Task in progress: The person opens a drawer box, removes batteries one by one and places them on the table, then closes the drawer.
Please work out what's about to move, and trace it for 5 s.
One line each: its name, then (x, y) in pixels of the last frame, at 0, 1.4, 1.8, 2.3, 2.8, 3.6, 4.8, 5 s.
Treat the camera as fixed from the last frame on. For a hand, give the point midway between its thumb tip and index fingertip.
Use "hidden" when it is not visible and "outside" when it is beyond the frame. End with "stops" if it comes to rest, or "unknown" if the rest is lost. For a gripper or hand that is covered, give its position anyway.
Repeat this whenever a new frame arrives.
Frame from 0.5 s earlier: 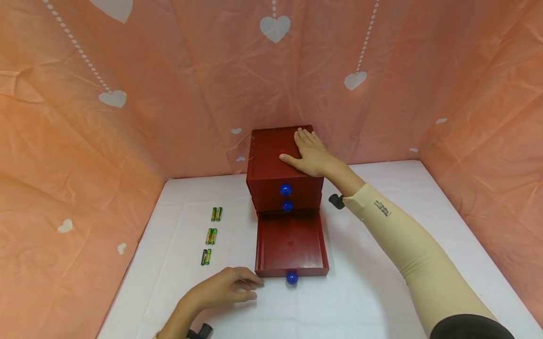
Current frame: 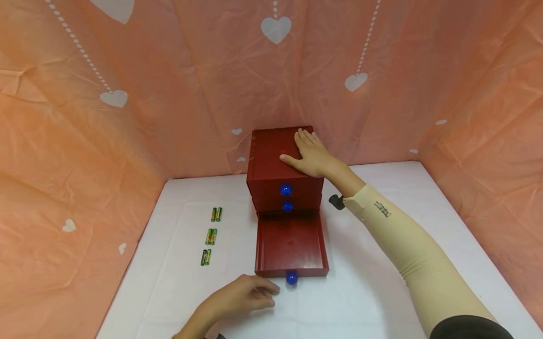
red drawer with blue knob: (292, 249) (292, 248) (292, 247) (291, 244) (291, 239) (291, 234) (290, 225) (291, 224)
left hand: (273, 300) (289, 289) (289, 284) (289, 277) (289, 270) (288, 258) (285, 239) (286, 238)

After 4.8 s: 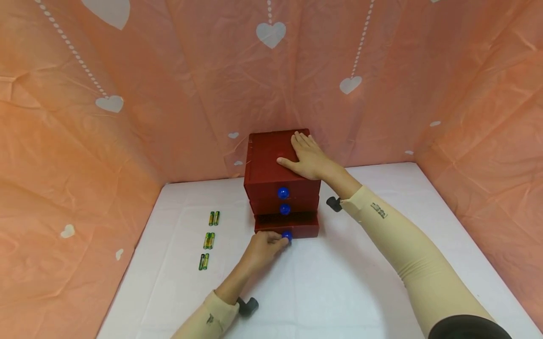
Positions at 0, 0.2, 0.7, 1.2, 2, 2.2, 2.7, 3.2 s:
left hand: (283, 242) (284, 241) (285, 237) (284, 232) (284, 229) stops

